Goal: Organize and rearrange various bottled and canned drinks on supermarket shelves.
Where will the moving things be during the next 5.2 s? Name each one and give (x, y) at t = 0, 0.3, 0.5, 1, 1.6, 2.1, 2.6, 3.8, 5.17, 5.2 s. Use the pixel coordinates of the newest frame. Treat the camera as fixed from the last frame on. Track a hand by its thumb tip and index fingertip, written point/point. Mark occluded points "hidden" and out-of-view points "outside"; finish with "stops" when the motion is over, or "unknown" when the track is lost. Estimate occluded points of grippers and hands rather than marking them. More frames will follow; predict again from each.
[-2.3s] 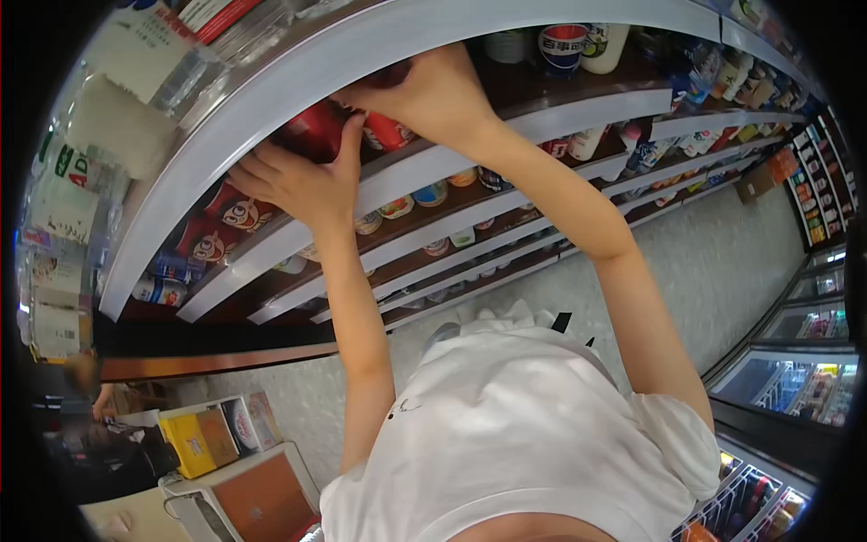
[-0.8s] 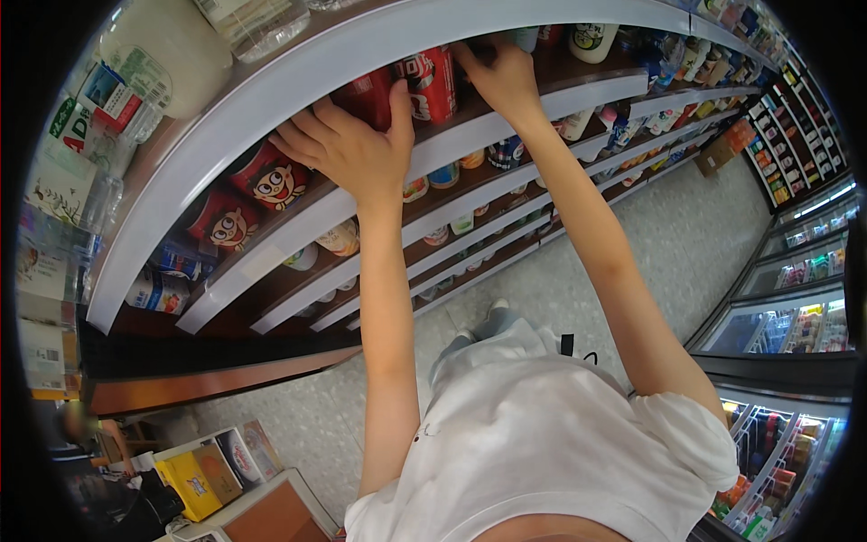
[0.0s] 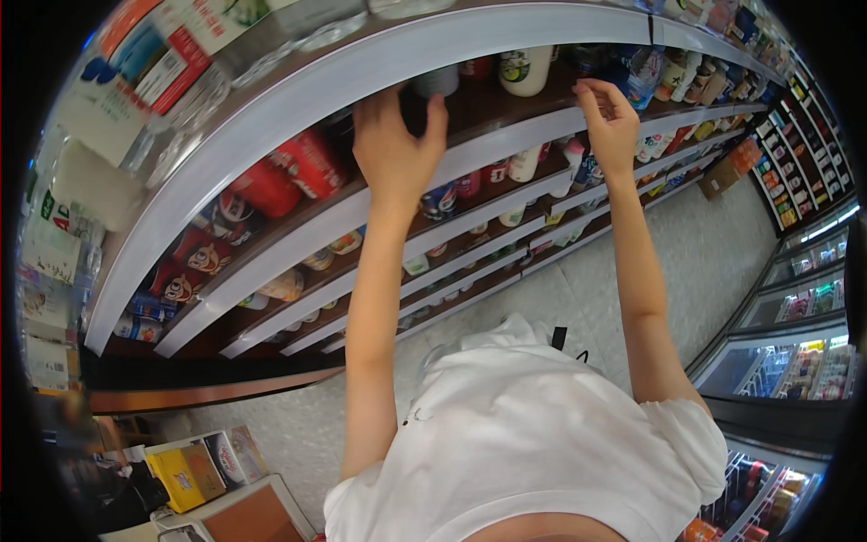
bottle with colorful rings: (435, 83) (431, 72) (434, 86) (368, 132) (360, 130) (361, 127) (361, 127) (360, 124) (342, 128) (343, 127)
white bottle with green logo: (526, 69) (526, 69) (524, 70) (509, 79) (403, 98) (401, 96) (401, 96) (401, 96) hidden hidden
tall blue Pepsi can: hidden hidden hidden hidden hidden hidden hidden (471, 91) (415, 104) (415, 104)
left hand: (439, 94)/(405, 79) (463, 55)/(420, 37) (446, 62)/(407, 44) (397, 114)/(321, 113) (399, 118)/(304, 120) (399, 118)/(309, 117) (399, 118)/(314, 118) (399, 116)/(313, 117) (374, 121)/(291, 124) (374, 120)/(292, 122)
right hand: (582, 86)/(581, 81) (566, 74)/(561, 67) (539, 63)/(542, 54) (493, 79)/(515, 56) (402, 81)/(415, 54) (468, 45)/(475, 27) (451, 50)/(453, 40) (453, 65)/(463, 42) (468, 93)/(480, 57) (460, 99)/(472, 61)

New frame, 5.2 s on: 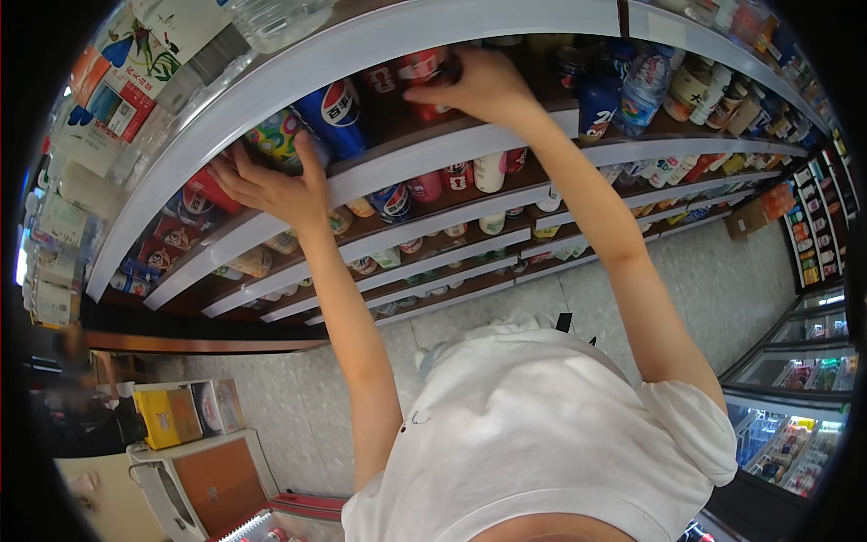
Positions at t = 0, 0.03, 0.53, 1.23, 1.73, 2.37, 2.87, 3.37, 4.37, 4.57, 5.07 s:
red cola can: (427, 81) (421, 83) (390, 93) stops
bottle with colorful rings: hidden hidden hidden (460, 49) (460, 49) (468, 56) (444, 85) stops
left hand: (311, 130)/(235, 136) (311, 128)/(235, 135) (299, 129)/(235, 136) (290, 132)/(235, 141) stops
right hand: (415, 98)/(445, 58) (404, 105)/(435, 62) (405, 22)/outside (401, 18)/outside (442, 10)/outside (457, 27)/outside (438, 63)/(456, 24) unknown

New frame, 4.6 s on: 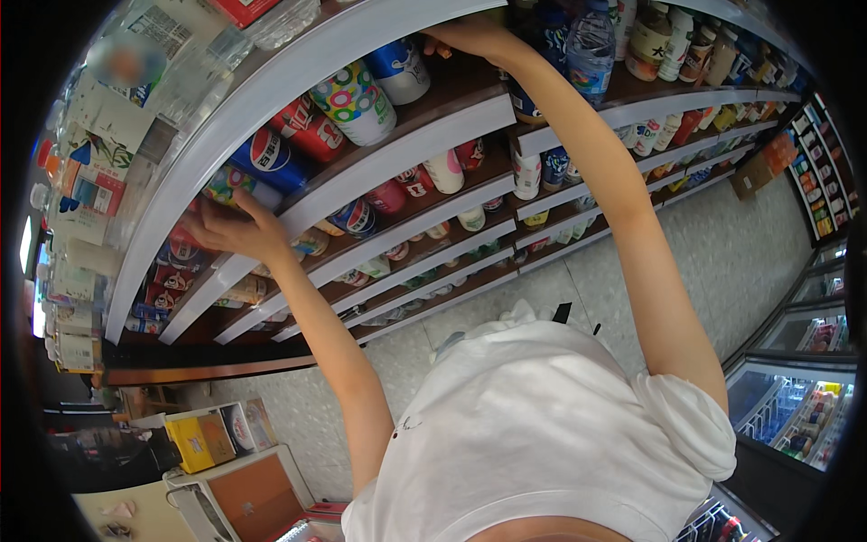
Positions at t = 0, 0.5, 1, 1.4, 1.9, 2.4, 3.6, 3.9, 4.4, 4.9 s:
blue Pepsi can with Chinese logo: hidden hidden hidden hidden hidden (445, 51) (431, 61) (425, 69) stops
right hand: (404, 31)/(405, 26) (381, 11)/(385, 3) (388, 11)/outside (389, 2)/outside (395, 16)/outside (432, 41)/outside (413, 69)/(436, 21) (422, 80)/(446, 9) (531, 133)/(535, 109) (459, 225)/(458, 218)

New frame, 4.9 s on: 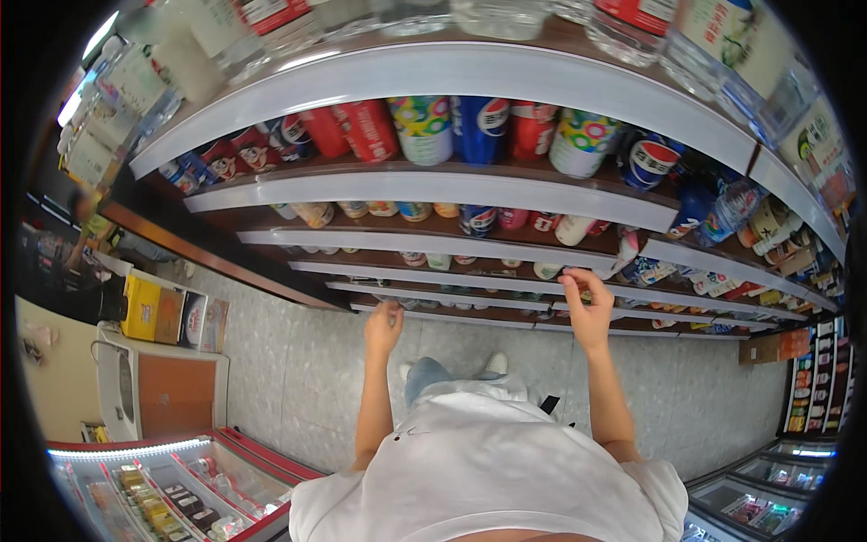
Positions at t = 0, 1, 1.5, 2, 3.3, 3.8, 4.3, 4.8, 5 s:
cream and orange bottle: hidden (291, 214) (291, 214) hidden (287, 202) (300, 199) hidden hidden hidden
left hand: (400, 311)/(394, 306) (303, 328)/(303, 330) (286, 235)/(276, 223) (290, 222)/(290, 215) (265, 217)/(249, 201) (275, 211)/(251, 194) stops
right hand: (566, 279)/(567, 272) (319, 303)/(323, 294) (340, 231)/(359, 212) (332, 222)/(343, 215) (312, 196)/(326, 191) (311, 188)/(331, 169) (314, 175)/(322, 157) (302, 193)/(315, 172) (303, 198)/(313, 176)

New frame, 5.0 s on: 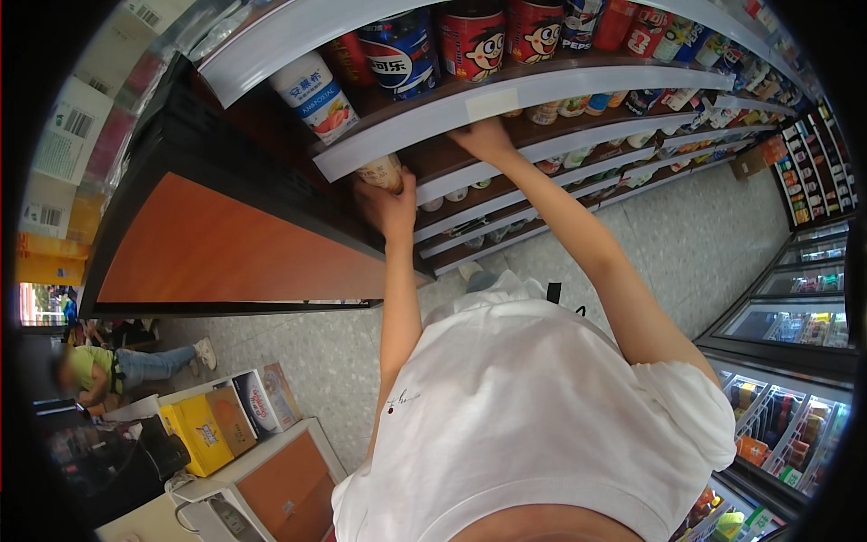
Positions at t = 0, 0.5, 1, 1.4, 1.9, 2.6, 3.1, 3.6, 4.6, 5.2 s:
cream and orange bottle: hidden hidden (500, 116) (427, 155) (414, 156) stops
clear bottle with tan label: (542, 114) (542, 114) (542, 114) (542, 114) (550, 112) (493, 128) (447, 142) (453, 147) stops
right hand: (445, 130)/(448, 103) (506, 90)/(515, 72) (492, 92)/(506, 71) (417, 134)/(428, 106) (533, 108)/(556, 95) (489, 103)/(512, 89) (469, 155)/(493, 127) (547, 210)/(548, 205) (582, 176)/(578, 172) (574, 177)/(568, 174)

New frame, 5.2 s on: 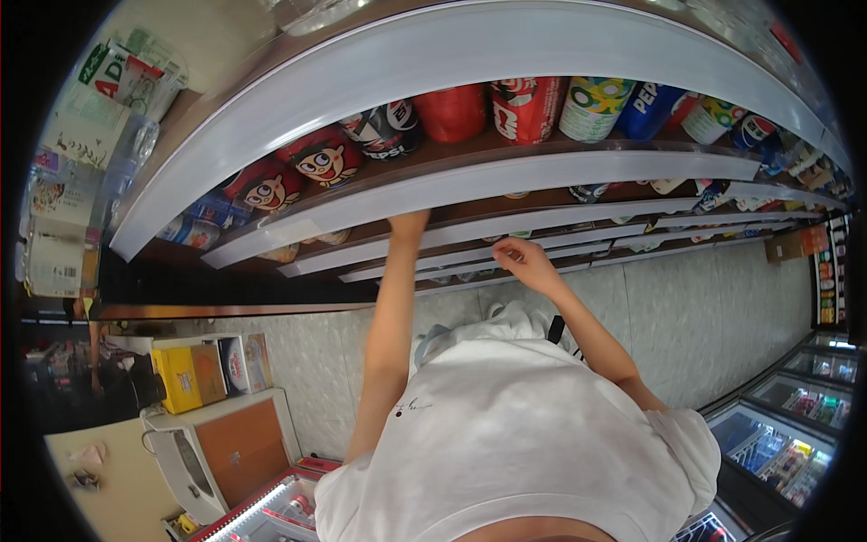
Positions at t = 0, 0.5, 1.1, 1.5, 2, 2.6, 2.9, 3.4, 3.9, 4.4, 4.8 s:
bottle with blue and yellow label: (512, 185) (512, 185) (512, 185) (512, 185) (501, 182) (360, 218) stops
left hand: (432, 183)/(425, 176) (483, 183)/(471, 170) (391, 188)/(377, 187) (373, 171)/(364, 168) (404, 229)/(396, 218) (370, 228)/(357, 216) (387, 231)/(381, 221) (460, 183)/(451, 167) (509, 145)/(502, 132) (435, 170)/(430, 157) (420, 164)/(409, 157)
right hand: (495, 257)/(494, 251) (474, 269)/(472, 261) (478, 263)/(476, 255) (511, 216)/(511, 204) (495, 170)/(529, 141) (374, 225)/(386, 190) (435, 247)/(446, 228) (512, 263)/(516, 253) (558, 247)/(556, 239) (549, 251)/(546, 242) (554, 259)/(550, 249)

